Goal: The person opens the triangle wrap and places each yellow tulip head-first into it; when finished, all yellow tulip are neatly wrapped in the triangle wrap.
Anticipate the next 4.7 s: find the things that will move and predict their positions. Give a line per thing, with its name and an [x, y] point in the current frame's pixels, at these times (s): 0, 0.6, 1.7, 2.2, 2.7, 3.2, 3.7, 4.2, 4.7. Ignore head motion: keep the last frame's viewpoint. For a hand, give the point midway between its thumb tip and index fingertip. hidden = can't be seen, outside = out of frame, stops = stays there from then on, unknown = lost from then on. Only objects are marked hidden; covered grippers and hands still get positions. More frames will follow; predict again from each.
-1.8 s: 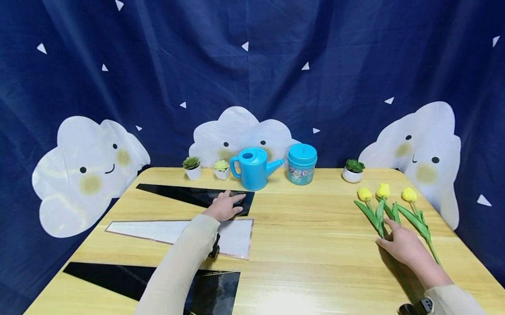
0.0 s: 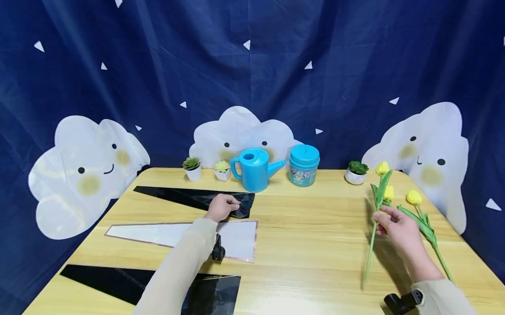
yellow tulip: [377, 211] [370, 203] [327, 196] [312, 192] [305, 195] [293, 197] [282, 201] [270, 205] [266, 205]
right hand: [378, 211] [369, 201] [323, 198] [304, 194] [298, 195] [284, 198] [272, 201] [257, 208] [265, 203]

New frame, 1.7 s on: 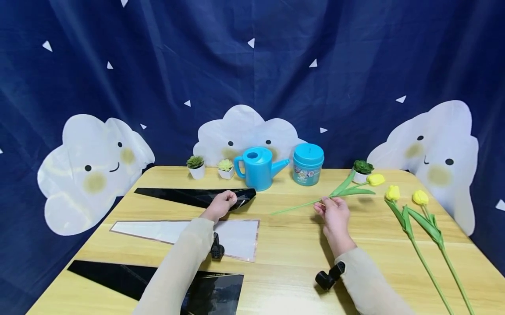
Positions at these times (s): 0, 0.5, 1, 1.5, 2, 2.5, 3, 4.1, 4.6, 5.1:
yellow tulip: [331, 196] [315, 191] [308, 195] [296, 197] [285, 201] [274, 204] stops
right hand: [327, 198] [308, 193] [302, 195] [287, 198] [275, 200] [260, 207] [268, 202] [287, 199] [285, 205] [285, 201]

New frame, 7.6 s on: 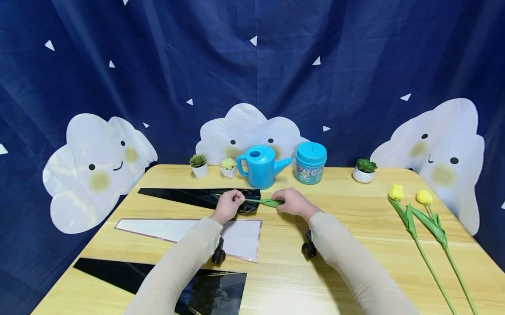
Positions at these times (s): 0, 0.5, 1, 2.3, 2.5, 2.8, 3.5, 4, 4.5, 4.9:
yellow tulip: [262, 202] [262, 201] [258, 201] [255, 203] [255, 202] [254, 203] stops
right hand: [273, 206] [276, 203] [269, 203] [268, 203] [269, 206] [271, 209] [266, 203] [272, 193] [275, 200] [275, 201]

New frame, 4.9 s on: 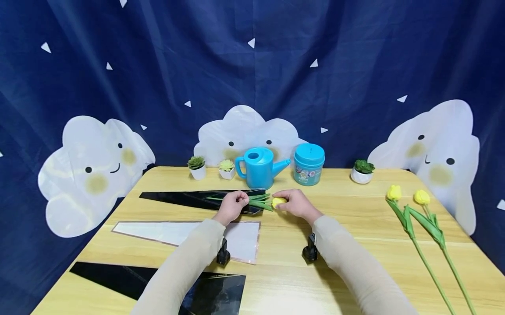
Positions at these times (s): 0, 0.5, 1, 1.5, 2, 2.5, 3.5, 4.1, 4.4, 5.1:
yellow tulip: [250, 201] [249, 202] [245, 202] [239, 201] [232, 201] [224, 201] [221, 201] [220, 200] [215, 197] [215, 197]
left hand: [247, 201] [246, 202] [248, 201] [248, 200] [249, 200] [251, 200] [250, 200] [250, 199] [248, 197] [234, 206]
right hand: [273, 202] [272, 200] [265, 201] [263, 201] [259, 201] [257, 201] [258, 202] [256, 202] [274, 198] [371, 213]

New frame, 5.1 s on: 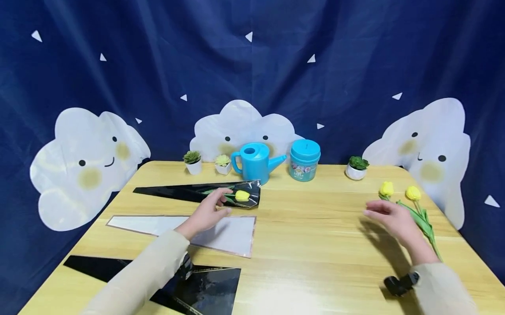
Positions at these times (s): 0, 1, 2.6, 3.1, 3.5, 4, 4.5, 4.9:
yellow tulip: [393, 208] [393, 208] [403, 238] [393, 232] [383, 228] [370, 221] [364, 218] [360, 214]
left hand: [230, 201] [219, 231] [221, 230] [220, 230] [222, 230] [224, 226] stops
right hand: [364, 208] [409, 244] [406, 242] [401, 242] [398, 238] [390, 233] [383, 227] [370, 220]

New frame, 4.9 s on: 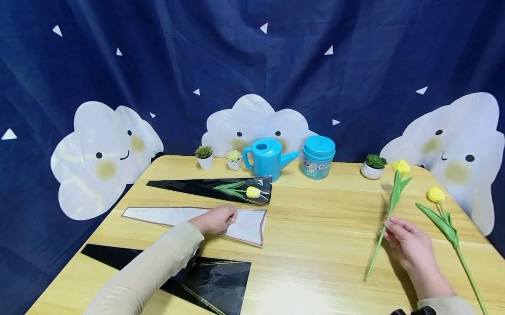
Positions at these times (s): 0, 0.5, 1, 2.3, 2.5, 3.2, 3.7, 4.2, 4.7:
yellow tulip: [390, 214] [366, 207] [345, 202] [307, 210] [305, 211] [297, 213] [294, 214] [294, 220] [294, 223]
right hand: [387, 222] [360, 214] [335, 207] [287, 214] [285, 213] [276, 216] [272, 218] [268, 225] [289, 218]

